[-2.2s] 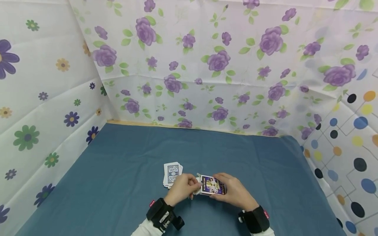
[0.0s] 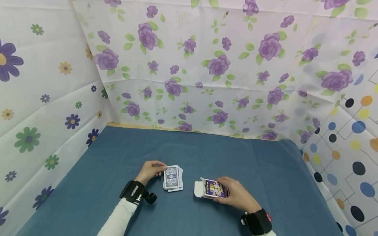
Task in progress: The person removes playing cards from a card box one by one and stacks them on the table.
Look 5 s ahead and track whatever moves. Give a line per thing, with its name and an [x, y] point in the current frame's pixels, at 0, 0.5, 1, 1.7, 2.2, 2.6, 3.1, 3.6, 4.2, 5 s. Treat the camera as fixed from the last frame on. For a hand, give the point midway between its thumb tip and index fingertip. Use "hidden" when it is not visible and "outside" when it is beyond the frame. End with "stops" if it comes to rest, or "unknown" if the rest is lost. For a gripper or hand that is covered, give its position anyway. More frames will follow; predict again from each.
blue-backed playing card: hidden hidden hidden hidden [197, 187] [195, 184] [187, 179] [176, 172] [171, 177] [171, 178]
left hand: [165, 165] [163, 166] [174, 169] [197, 189] [194, 188] [190, 183] [178, 175] [166, 166] stops

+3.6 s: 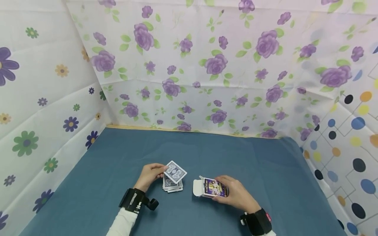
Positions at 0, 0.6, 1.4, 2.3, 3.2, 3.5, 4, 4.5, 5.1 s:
blue-backed playing card: [175, 172] [169, 178] [170, 178] [169, 175] [169, 175] [169, 175] [169, 175] hidden hidden
blue-backed playing card: hidden hidden hidden hidden [199, 186] [196, 185] [182, 183] [170, 179] [169, 178]
left hand: [165, 166] [164, 165] [165, 165] [198, 188] [195, 187] [188, 183] [172, 174] [164, 165] [163, 166]

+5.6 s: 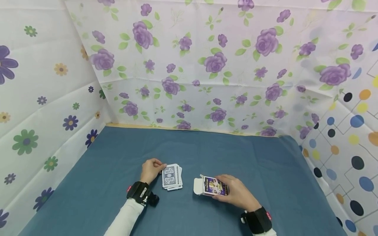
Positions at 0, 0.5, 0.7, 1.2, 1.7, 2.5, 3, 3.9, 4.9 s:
blue-backed playing card: hidden hidden hidden hidden hidden [190, 175] [173, 173] [172, 175] [172, 171]
left hand: [163, 164] [167, 162] [172, 162] [201, 183] [200, 186] [178, 170] [168, 161] [167, 164] [198, 187]

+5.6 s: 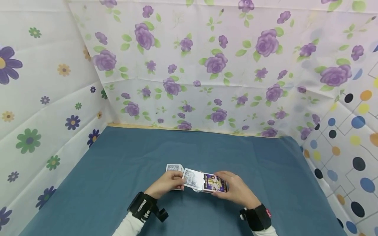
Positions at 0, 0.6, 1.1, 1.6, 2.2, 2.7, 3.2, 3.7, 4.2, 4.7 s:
blue-backed playing card: [193, 179] [176, 175] [172, 173] [172, 173] [171, 170] [171, 170] [171, 170] [171, 170] hidden hidden
blue-backed playing card: hidden hidden hidden hidden hidden hidden [196, 182] [186, 177] [174, 172] [171, 175]
left hand: [184, 180] [170, 163] [165, 162] [164, 163] [196, 183] [198, 187] [192, 184] [178, 176] [167, 163] [162, 162]

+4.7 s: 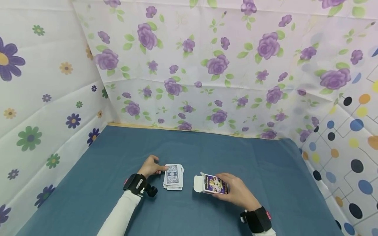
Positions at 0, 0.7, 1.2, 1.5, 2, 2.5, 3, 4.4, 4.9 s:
blue-backed playing card: hidden hidden hidden [200, 180] [198, 180] [188, 175] [174, 172] [174, 174] [175, 176]
left hand: [162, 162] [174, 163] [197, 184] [197, 185] [196, 182] [178, 173] [165, 161] [168, 161] [170, 162]

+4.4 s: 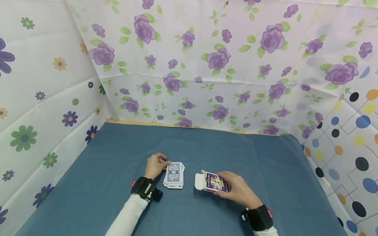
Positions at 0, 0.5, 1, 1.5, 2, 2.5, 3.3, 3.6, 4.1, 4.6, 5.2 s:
blue-backed playing card: hidden hidden hidden hidden [198, 177] [176, 167] [172, 173] [174, 174] [174, 173] stops
left hand: [167, 159] [170, 160] [191, 175] [198, 181] [192, 178] [167, 163] [167, 162] [169, 163] [168, 162] [196, 176] [198, 184]

